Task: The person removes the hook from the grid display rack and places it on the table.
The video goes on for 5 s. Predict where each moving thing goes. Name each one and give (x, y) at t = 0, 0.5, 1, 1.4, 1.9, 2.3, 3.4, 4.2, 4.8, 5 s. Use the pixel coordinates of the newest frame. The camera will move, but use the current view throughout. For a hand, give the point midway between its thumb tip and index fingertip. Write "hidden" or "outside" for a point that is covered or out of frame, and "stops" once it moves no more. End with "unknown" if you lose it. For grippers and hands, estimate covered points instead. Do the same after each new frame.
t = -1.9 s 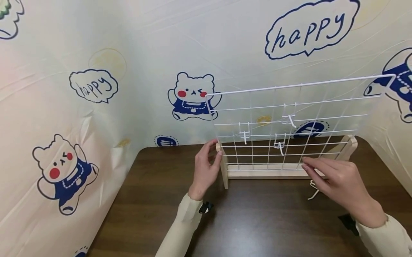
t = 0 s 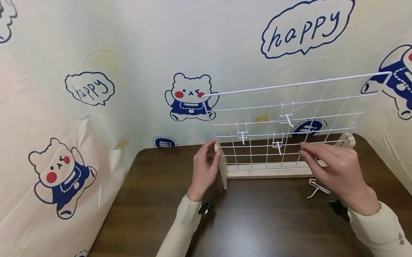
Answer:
right hand: (297, 152) (295, 146) (293, 144) (294, 142) (291, 140) (295, 137) (295, 134) (292, 131) stops

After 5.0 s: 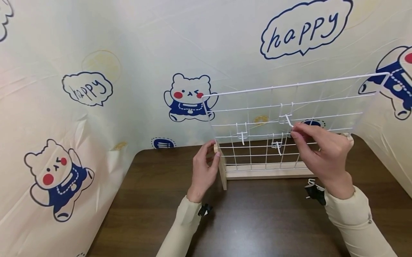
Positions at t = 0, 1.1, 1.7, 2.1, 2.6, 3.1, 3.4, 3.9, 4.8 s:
right hand: (290, 130) (284, 125) (283, 124) (284, 124) (284, 124) (283, 124) (284, 124) (284, 125) (284, 131)

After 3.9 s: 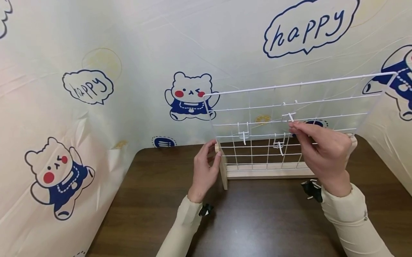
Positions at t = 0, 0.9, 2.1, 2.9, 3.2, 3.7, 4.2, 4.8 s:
white metal hook: (290, 114) (287, 119) (288, 121) (291, 123) (292, 124) (292, 127) (294, 129) (297, 131)
right hand: (287, 126) (287, 132) (288, 135) (291, 138) (291, 138) (293, 140) (295, 141) (299, 143)

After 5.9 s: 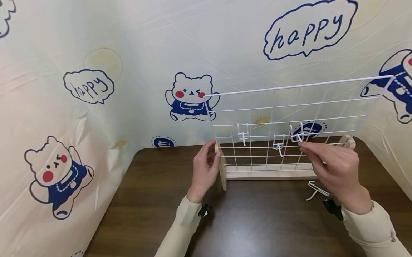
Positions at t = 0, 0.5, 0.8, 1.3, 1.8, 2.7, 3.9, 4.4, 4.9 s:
white metal hook: (297, 135) (299, 139) (299, 141) (299, 143) (298, 146) (298, 153) (294, 159) (291, 161) (290, 162)
right hand: (298, 148) (300, 150) (300, 152) (299, 155) (300, 157) (299, 164) (295, 171) (292, 171) (291, 171)

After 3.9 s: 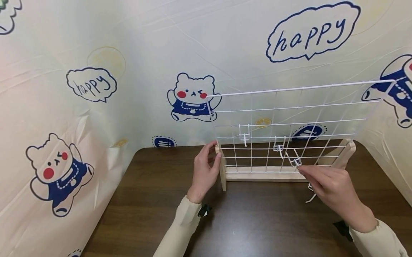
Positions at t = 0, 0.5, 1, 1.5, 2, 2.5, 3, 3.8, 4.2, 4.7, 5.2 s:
white metal hook: (295, 161) (292, 162) (291, 164) (291, 168) (291, 171) (292, 174) (291, 176) (293, 181) (293, 183) stops
right hand: (296, 172) (293, 172) (292, 173) (293, 177) (293, 181) (293, 183) (293, 185) (293, 190) stops

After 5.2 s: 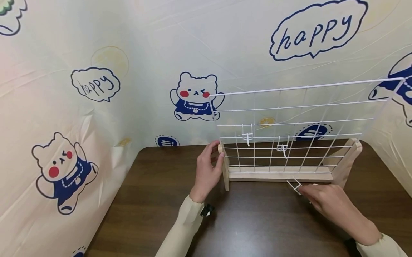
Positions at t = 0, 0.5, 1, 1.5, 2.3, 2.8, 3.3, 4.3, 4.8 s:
right hand: (296, 193) (296, 195) (296, 197) (294, 198) (294, 204) (293, 206) stops

